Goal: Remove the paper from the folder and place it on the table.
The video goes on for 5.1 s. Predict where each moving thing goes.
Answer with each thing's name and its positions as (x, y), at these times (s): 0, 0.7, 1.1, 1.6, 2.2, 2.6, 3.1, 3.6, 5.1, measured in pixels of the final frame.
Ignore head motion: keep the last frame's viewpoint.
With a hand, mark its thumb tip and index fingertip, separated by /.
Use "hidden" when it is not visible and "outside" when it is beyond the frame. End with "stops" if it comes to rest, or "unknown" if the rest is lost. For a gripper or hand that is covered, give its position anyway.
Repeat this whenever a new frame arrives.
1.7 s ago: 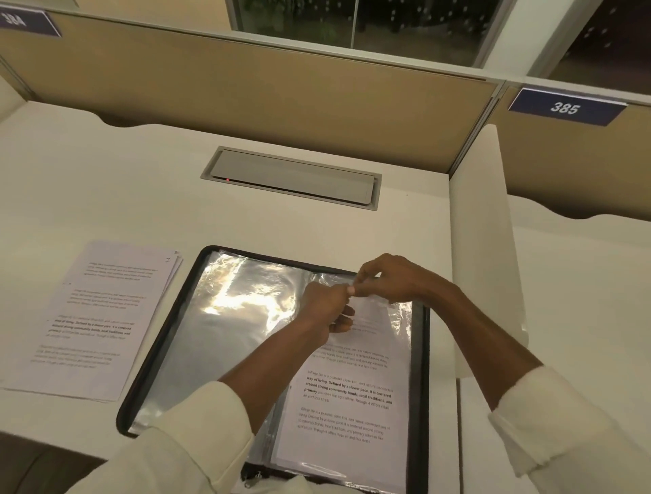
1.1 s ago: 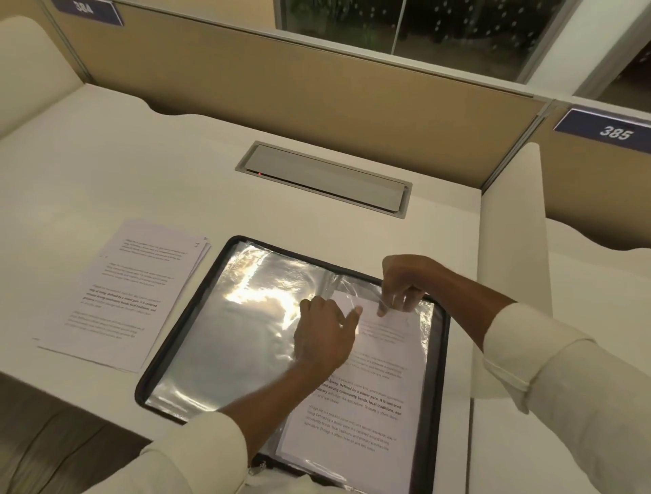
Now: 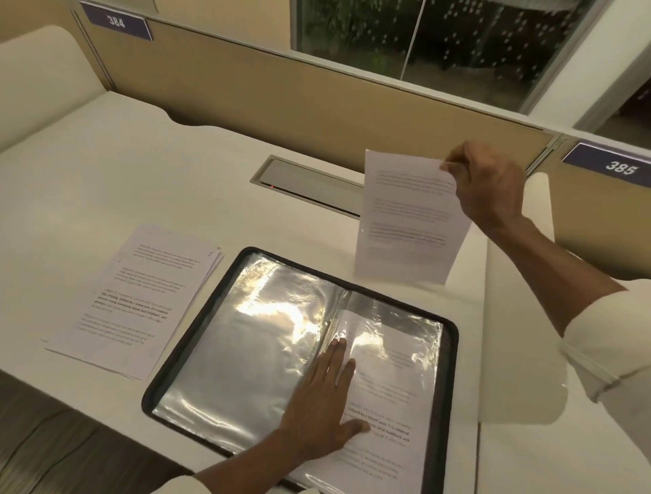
printed paper sheet: (409, 217) (253, 260) (159, 286) (155, 303) (133, 297) stops
clear plastic sleeve: (374, 392) (374, 392) (374, 392) (374, 392) (374, 392) (374, 392) (370, 397) (337, 379) (253, 356)
clear plastic sleeve: hidden hidden hidden hidden hidden hidden hidden (390, 410) (378, 403)
left hand: (371, 419)/(353, 355) (214, 276)/(213, 265) (112, 278)/(109, 273) (117, 290)/(97, 281) (229, 314)/(219, 308) (319, 407)/(325, 371) (342, 429)/(345, 362) (364, 367)/(344, 381) (383, 312)/(372, 350)
right hand: (448, 158)/(456, 163) (295, 173)/(311, 168) (191, 286)/(195, 279) (175, 302)/(184, 296) (288, 359)/(306, 344) (357, 419)/(426, 441) (356, 421)/(418, 417) (331, 459)/(357, 396) (395, 338)/(406, 337)

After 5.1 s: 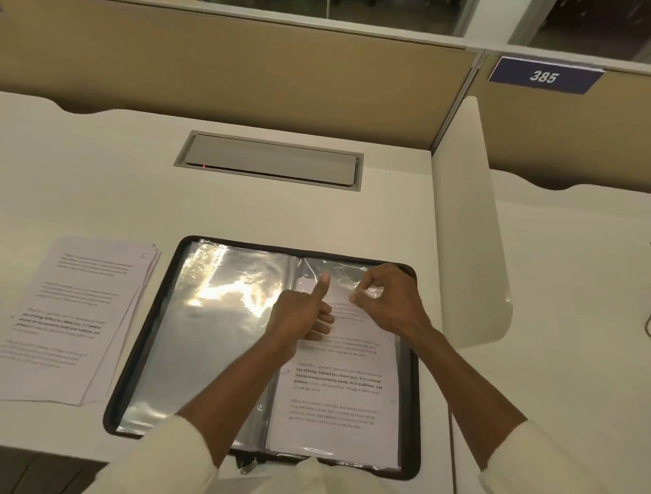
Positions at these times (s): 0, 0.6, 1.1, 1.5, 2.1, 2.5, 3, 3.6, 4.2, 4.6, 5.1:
printed paper sheet: (341, 372) (341, 372) (344, 376) (347, 356) (360, 232) (346, 136) (233, 220) (83, 291) (78, 317) (69, 318) (69, 318)
left hand: (332, 273)/(331, 312) (336, 288)/(335, 296) (341, 298)/(325, 316) (347, 361)/(309, 316) (349, 376)/(316, 325) (333, 350)/(315, 322) (215, 271)/(195, 249) (21, 311)/(26, 312) (30, 322)/(10, 323) (96, 330)/(76, 328) (257, 378)/(263, 355)
right hand: (352, 295)/(361, 291) (331, 275)/(334, 257) (353, 296)/(359, 286) (361, 280)/(370, 274) (394, 166)/(400, 164) (394, 77)/(403, 90) (262, 128)/(275, 129) (131, 300)/(137, 285) (100, 328)/(130, 294) (145, 339)/(150, 326) (303, 387)/(368, 389)

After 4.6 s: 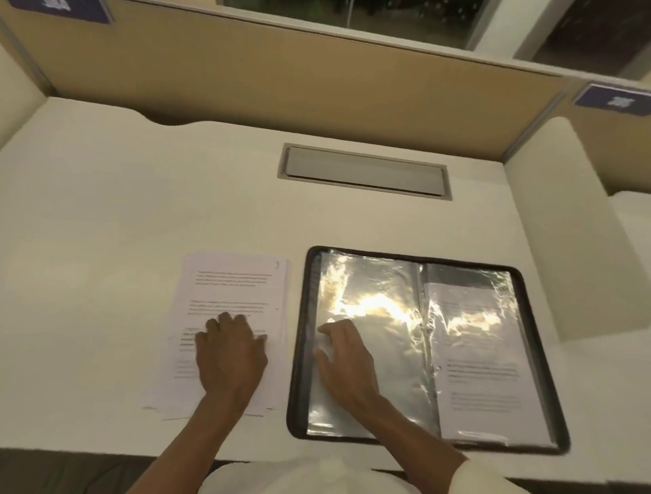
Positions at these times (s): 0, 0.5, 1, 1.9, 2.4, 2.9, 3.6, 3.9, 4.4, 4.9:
clear plastic sleeve: (483, 351) (483, 351) (479, 352) (485, 353) (436, 353) (424, 344) (371, 347) (381, 349) stops
left hand: (260, 341)/(241, 340) (439, 375)/(431, 354) (473, 391)/(459, 376) (445, 369)/(443, 372) (419, 357)/(410, 363) (483, 324)/(438, 333) (341, 346)/(324, 355) (386, 340)/(372, 330) (478, 363)/(463, 357) (488, 368)/(453, 338)
right hand: (318, 347)/(321, 334) (466, 380)/(528, 377) (492, 395)/(513, 388) (488, 377)/(511, 360) (476, 386)/(491, 350) (407, 433)/(391, 409) (462, 353)/(467, 340) (487, 330)/(499, 307) (486, 309)/(497, 282) (468, 275)/(486, 285)

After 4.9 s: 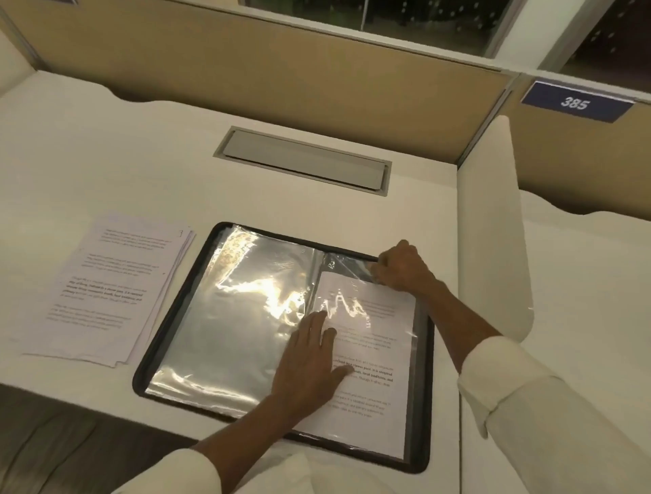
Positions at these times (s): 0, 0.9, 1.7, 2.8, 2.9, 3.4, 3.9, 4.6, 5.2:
printed paper sheet: (358, 362) (359, 356) (364, 322) (397, 147) (390, 145) (284, 265) (112, 294) (61, 324) (69, 313)
left hand: (353, 364)/(331, 329) (347, 388)/(314, 336) (350, 395)/(318, 338) (352, 400)/(328, 349) (345, 377)/(321, 324) (256, 293)/(186, 246) (75, 310)/(83, 305) (5, 315)/(11, 323) (12, 306)/(5, 319)
right hand: (369, 270)/(386, 282) (382, 268)/(383, 273) (383, 252)/(393, 251) (420, 93)/(425, 97) (407, 100)/(415, 102) (309, 190)/(313, 185) (199, 230)/(219, 220) (105, 349)/(110, 325) (96, 325)/(110, 306)

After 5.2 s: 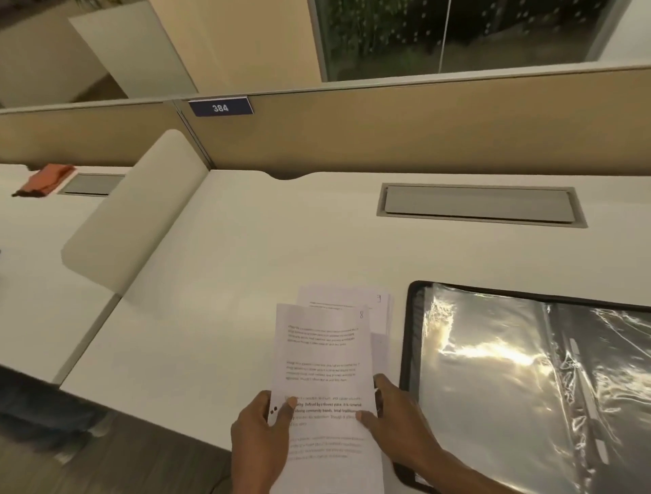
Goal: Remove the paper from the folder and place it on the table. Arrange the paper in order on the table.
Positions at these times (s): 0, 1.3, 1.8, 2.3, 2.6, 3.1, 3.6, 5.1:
printed paper sheet: (325, 397) (331, 368) (333, 366) (327, 368) (323, 290) (309, 296) (291, 292) (326, 310)
stack of printed papers: (374, 331) (325, 366) (327, 364) (321, 366) (317, 289) (301, 294) (284, 290) (323, 309)
left hand: (292, 396)/(292, 410) (308, 325)/(288, 332) (311, 339)/(294, 336) (302, 344)/(303, 334) (285, 288)/(284, 277) (264, 268)/(268, 272) (242, 238)/(256, 273) (281, 322)/(283, 316)
right hand: (354, 410)/(359, 387) (348, 357)/(381, 349) (345, 356)/(372, 350) (347, 360)/(360, 352) (345, 311)/(357, 292) (328, 308)/(342, 288) (342, 270)/(341, 282) (350, 334)/(353, 327)

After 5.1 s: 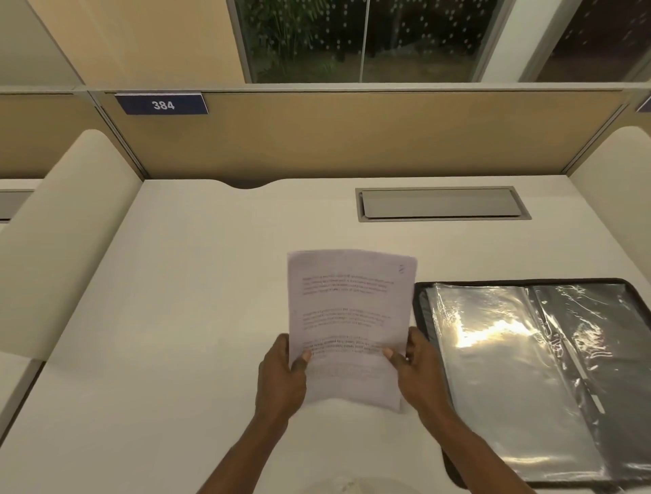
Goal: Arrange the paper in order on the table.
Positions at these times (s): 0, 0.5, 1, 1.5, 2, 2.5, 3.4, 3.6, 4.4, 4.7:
printed paper sheet: (350, 328) (349, 314) (350, 323) (341, 370) stops
stack of printed papers: (350, 328) (349, 314) (350, 323) (341, 370) stops
bunch of clear plastic sleeves: (509, 375) (509, 375) (509, 375) (509, 375) (509, 375) (509, 375) (507, 378) (517, 379) (647, 374) (629, 372)
left hand: (305, 352)/(306, 344) (304, 323)/(304, 310) (301, 336)/(301, 321) (304, 374)/(303, 374) (309, 376)/(289, 368) (438, 408)/(422, 409) (491, 371)/(438, 369) (494, 370)/(472, 370) outside (650, 473)/(619, 393)
right hand: (385, 350)/(389, 341) (383, 323)/(387, 309) (382, 336)/(383, 317) (369, 359)/(374, 353) (377, 367)/(396, 357) (470, 405)/(484, 389) (551, 397)/(553, 362) (553, 390)/(555, 360) outside outside

